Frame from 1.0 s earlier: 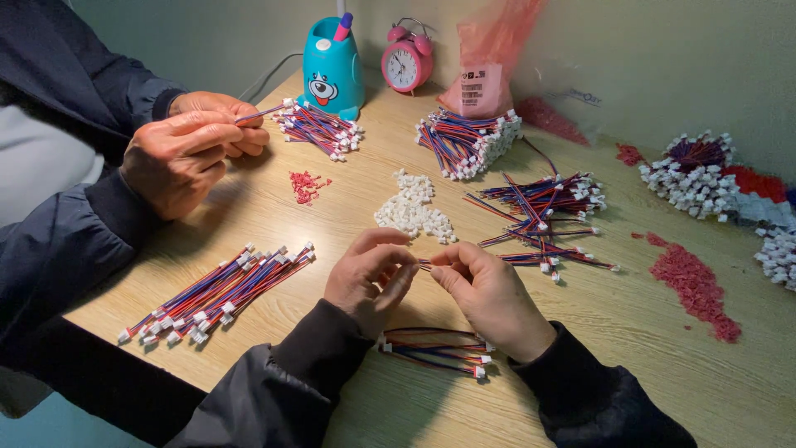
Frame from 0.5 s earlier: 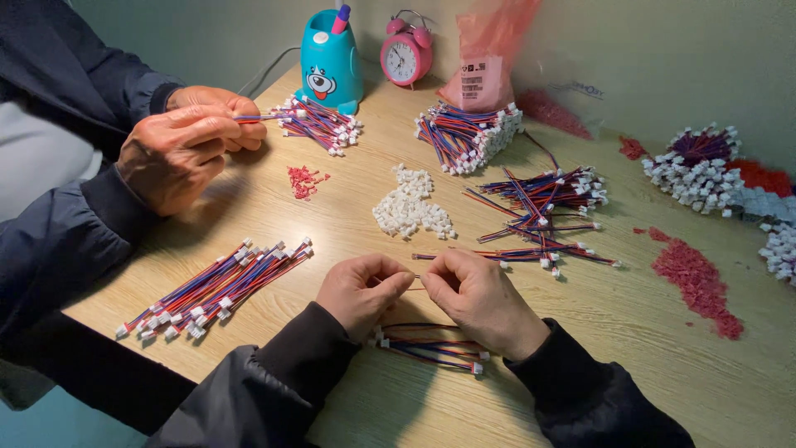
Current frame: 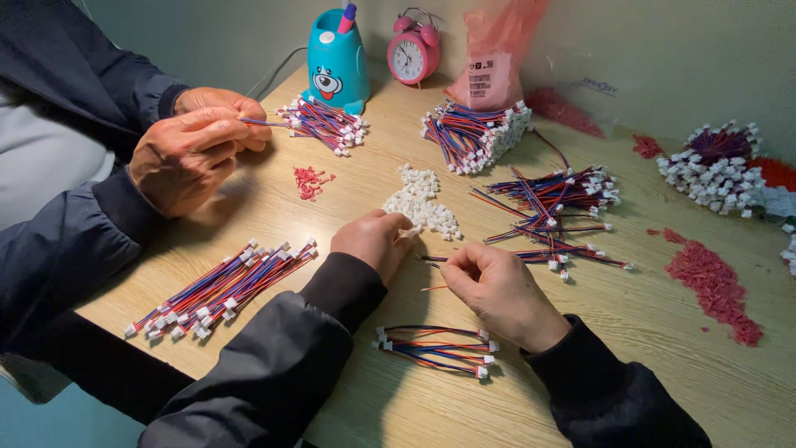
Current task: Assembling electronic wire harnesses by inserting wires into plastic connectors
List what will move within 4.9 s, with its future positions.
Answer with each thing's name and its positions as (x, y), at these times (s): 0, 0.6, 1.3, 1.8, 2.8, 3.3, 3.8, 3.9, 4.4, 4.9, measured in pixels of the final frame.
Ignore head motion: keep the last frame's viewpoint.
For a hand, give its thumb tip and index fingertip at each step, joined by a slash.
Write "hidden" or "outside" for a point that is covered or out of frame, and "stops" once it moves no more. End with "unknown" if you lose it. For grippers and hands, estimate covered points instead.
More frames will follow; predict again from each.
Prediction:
red, blue and black wire harness: (440, 274) (436, 282) (434, 280) (434, 281) (433, 286) stops
small white plastic connector: hidden hidden (412, 269) (419, 275) (417, 277) (418, 277) (418, 278) (419, 278) (422, 279) (424, 283)
left hand: (406, 242)/(405, 227) (407, 261)/(407, 252) (409, 271)/(414, 259) (416, 277)/(421, 266) (412, 277)/(416, 267) (413, 279)/(417, 269) (414, 280)/(418, 270) (414, 282)/(418, 270) (422, 284)/(419, 261) (424, 289)/(422, 264)
right hand: (445, 274)/(447, 278) (440, 279)/(441, 283) (440, 278)/(439, 281) (438, 280)/(437, 283) (435, 284)/(436, 288) stops

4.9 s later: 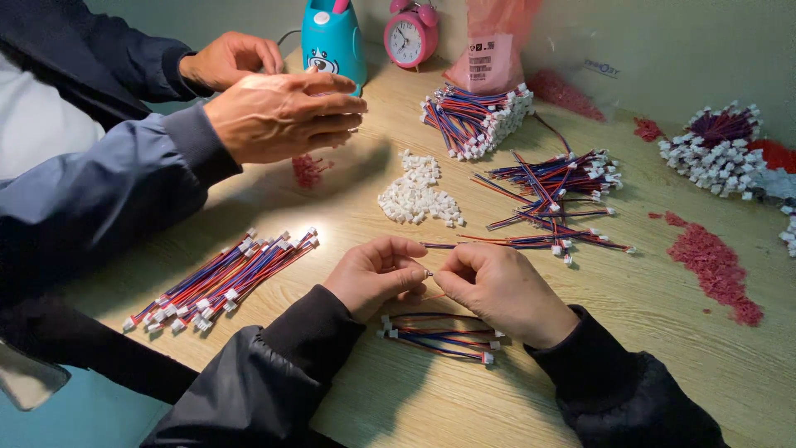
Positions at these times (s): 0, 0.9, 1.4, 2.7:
red, blue and black wire harness: (435, 280) (434, 275) (431, 279) (429, 263)
small white plastic connector: (427, 273) (426, 270) (425, 273) (414, 259)
left hand: (427, 279)/(424, 254) (423, 270)/(420, 247) (423, 273)/(417, 244) (413, 258)/(418, 250)

